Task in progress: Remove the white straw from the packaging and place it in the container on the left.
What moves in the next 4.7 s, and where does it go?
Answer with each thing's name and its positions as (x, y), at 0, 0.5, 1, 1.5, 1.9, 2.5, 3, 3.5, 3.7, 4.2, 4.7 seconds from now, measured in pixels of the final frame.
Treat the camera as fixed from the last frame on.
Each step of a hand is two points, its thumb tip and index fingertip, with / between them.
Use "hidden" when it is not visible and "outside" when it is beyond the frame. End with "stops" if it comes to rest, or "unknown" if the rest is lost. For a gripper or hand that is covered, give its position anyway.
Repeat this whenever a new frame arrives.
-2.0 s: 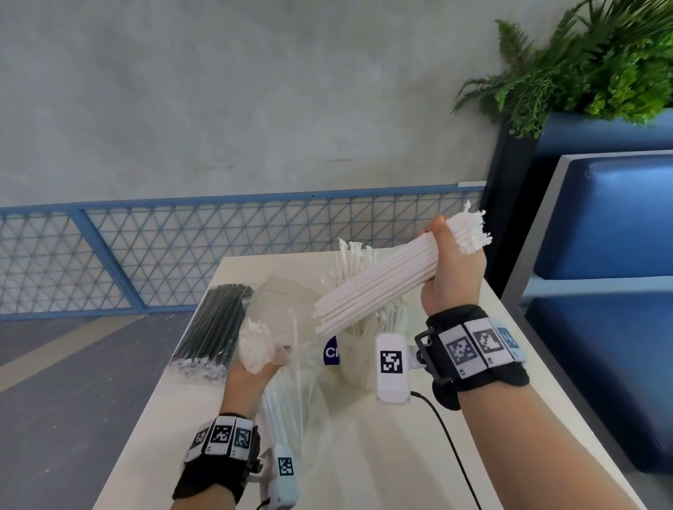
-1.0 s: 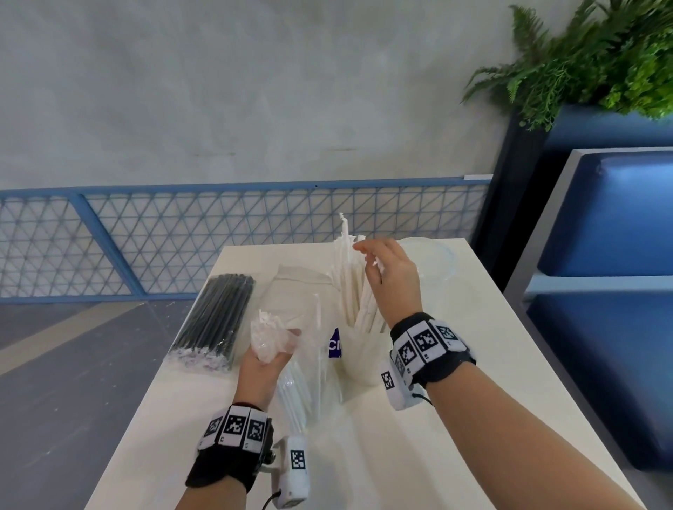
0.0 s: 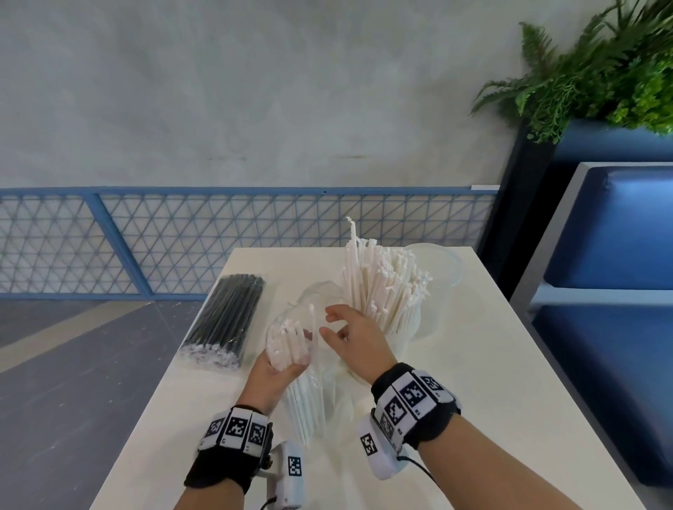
small bunch of white wrapped straws: (299, 376) (320, 372) (346, 343) (365, 301) (378, 258) (375, 268) hidden hidden hidden hidden hidden
clear plastic bag: (307, 363) (319, 388) (322, 373) (311, 361) (287, 346) (288, 346) (291, 343) (281, 343) (297, 361) (389, 425) (427, 430)
left hand: (313, 359)/(311, 337) (342, 395)/(336, 353) (355, 394)/(338, 351) (325, 382)/(319, 358) (299, 364)/(295, 350) (307, 356)/(294, 339) (311, 357)/(298, 341) (304, 349)/(296, 345) (299, 358)/(301, 358) (344, 388)/(309, 350) (343, 385)/(337, 386)
right hand: (321, 325)/(325, 305) (303, 375)/(308, 344) (335, 304)/(335, 314) (380, 246)/(380, 257) (365, 220)/(380, 209) (365, 251)/(378, 237) (384, 243)/(374, 240) (404, 299)/(425, 272) (410, 352)/(422, 340) (428, 404)/(434, 398) (482, 407)/(487, 405)

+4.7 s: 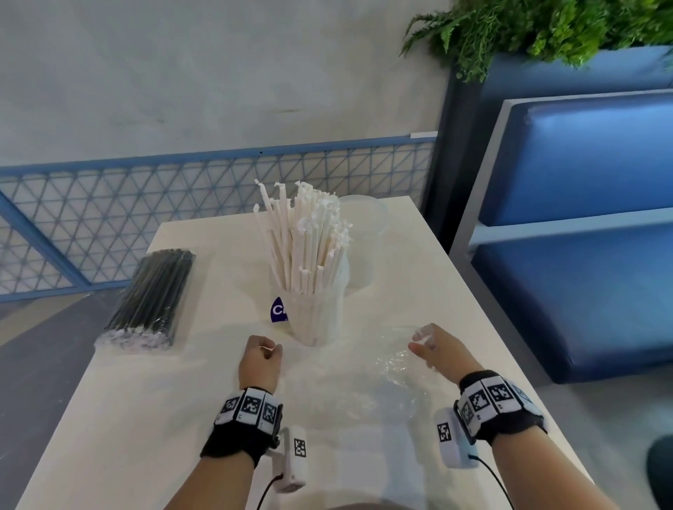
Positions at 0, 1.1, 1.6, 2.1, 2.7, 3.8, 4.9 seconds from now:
bundle of white wrapped straws: (309, 247) (309, 247) (309, 247) (309, 247) (309, 247) (308, 220) (300, 251)
clear plastic bag: (357, 373) (394, 379) (397, 379) (396, 382) (360, 397) stops
left hand: (277, 346)/(271, 348) (369, 386)/(342, 330) (387, 413)/(368, 365) (366, 438)/(354, 366) (311, 318)/(274, 295) (318, 258)/(297, 207) (308, 274)/(297, 226)
right hand: (407, 345)/(414, 341) (402, 408)/(411, 360) (403, 411)/(415, 359) (431, 408)/(451, 335) (377, 334)/(409, 274) (290, 228)/(309, 195) (285, 260)/(303, 219)

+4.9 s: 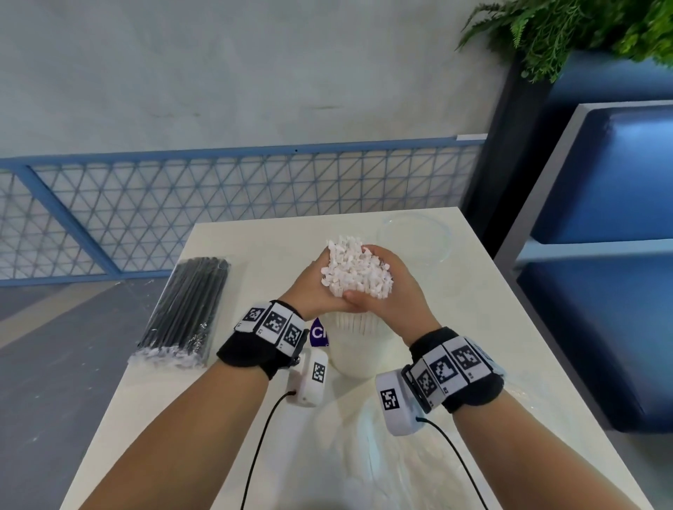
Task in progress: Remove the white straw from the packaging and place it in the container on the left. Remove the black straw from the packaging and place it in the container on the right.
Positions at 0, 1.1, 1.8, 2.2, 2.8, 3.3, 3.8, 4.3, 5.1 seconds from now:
clear plastic container: (414, 252) (414, 252) hidden hidden (440, 307) stops
plastic pack of black straws: (184, 311) (184, 311) (184, 311) (184, 311) (184, 311) (184, 311) (187, 317) (223, 329) (314, 395)

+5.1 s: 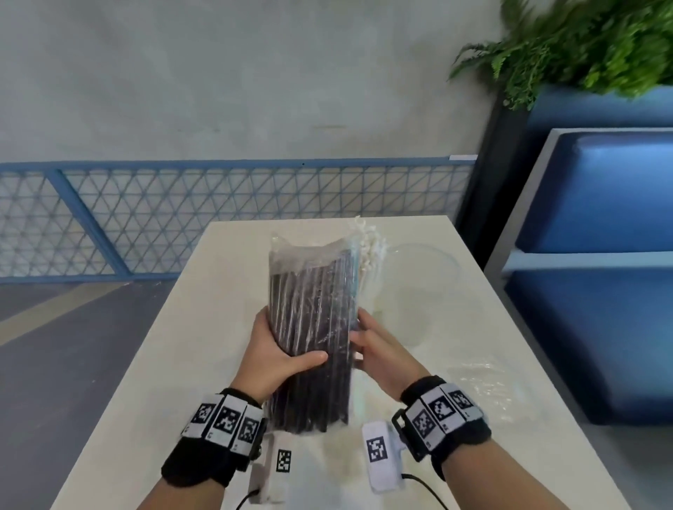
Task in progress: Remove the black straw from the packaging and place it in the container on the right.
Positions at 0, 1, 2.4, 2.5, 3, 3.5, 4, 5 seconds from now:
plastic pack of black straws: (311, 336) (309, 357) (311, 345) (311, 343) (309, 343) (311, 334) (318, 336) (317, 335)
bunch of black wrapped straws: hidden hidden hidden hidden hidden (337, 287) (343, 292) (358, 269)
left hand: (328, 360)/(285, 308) (314, 381)/(291, 333) (317, 379)/(297, 324) (317, 375)/(297, 320) (326, 371)/(301, 316) (319, 363)/(296, 318) (339, 362)/(314, 300) (331, 357)/(314, 300)
right hand: (345, 338)/(332, 309) (362, 326)/(359, 314) (345, 297)/(335, 291) (337, 313)/(326, 290) (330, 311)/(326, 309) (359, 263)/(368, 257) (317, 294)/(333, 283) (328, 280)/(333, 265)

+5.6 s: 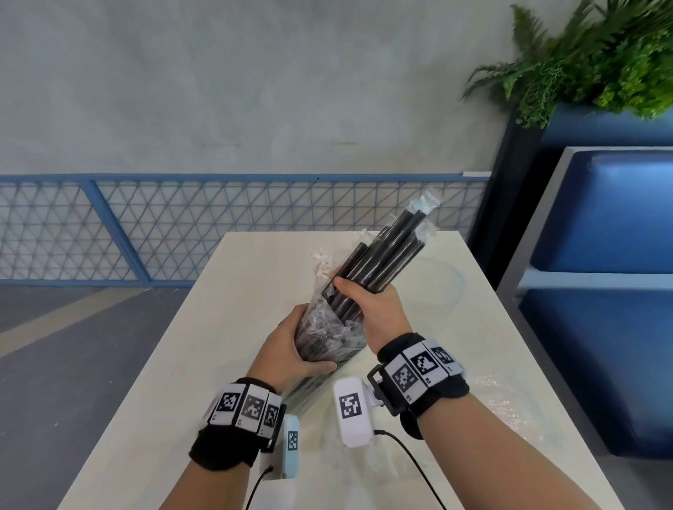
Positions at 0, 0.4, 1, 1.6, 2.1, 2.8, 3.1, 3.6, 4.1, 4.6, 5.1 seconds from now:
plastic pack of black straws: (324, 345) (324, 347) (313, 348) (311, 342) (327, 347) (308, 355) (303, 356) (309, 346) stops
bunch of black wrapped straws: (374, 267) (390, 252) (417, 249) (498, 201) (426, 287) (436, 299) stops
left hand: (339, 368)/(324, 309) (337, 369)/(321, 313) (326, 367)/(308, 316) (320, 352)/(303, 309) (334, 358)/(317, 317) (330, 373)/(297, 311) (322, 359)/(292, 314) (323, 353)/(300, 313) (329, 364)/(296, 305) (327, 360)/(296, 307) (327, 371)/(296, 314)
right hand: (335, 281)/(337, 271) (350, 262)/(353, 253) (384, 242)/(387, 246) (452, 217)/(466, 214) (413, 265)/(438, 251) (336, 318)/(338, 293) (333, 307)/(329, 297) (328, 323)/(338, 281) (320, 332)/(333, 294) (315, 331)/(335, 313) (328, 343)/(338, 318)

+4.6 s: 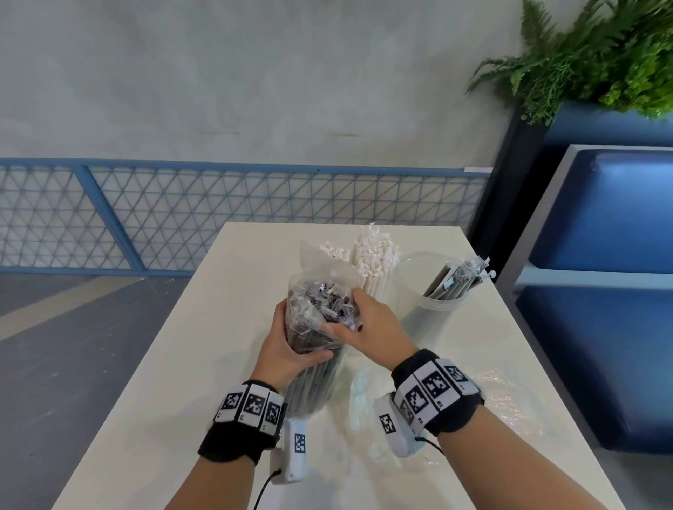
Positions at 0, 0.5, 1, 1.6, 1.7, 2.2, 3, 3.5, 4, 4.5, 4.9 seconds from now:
plastic pack of black straws: (318, 339) (317, 342) (316, 343) (320, 339) (321, 340) (324, 339) (329, 336) (332, 334) (332, 336) (342, 336) (343, 335)
bunch of black wrapped straws: hidden hidden hidden (350, 310) (352, 306) (362, 289) (386, 272) (430, 261) (495, 243) (470, 236) (447, 258)
left hand: (333, 354)/(302, 300) (334, 365)/(302, 308) (332, 363)/(303, 306) (338, 360)/(305, 303) (340, 359)/(307, 303) (333, 352)/(314, 305) (341, 352)/(322, 304) (345, 353)/(323, 303) (339, 347)/(323, 304) (349, 348)/(333, 305) (348, 347)/(332, 303)
right hand: (323, 325)/(343, 306) (335, 337)/(346, 312) (319, 325)/(330, 303) (324, 303)/(342, 293) (332, 292)/(345, 289) (341, 287)/(358, 267) (359, 271)/(372, 260) (414, 240)/(421, 240) (479, 223)/(481, 227) (444, 229)/(453, 232) (426, 251)/(438, 259)

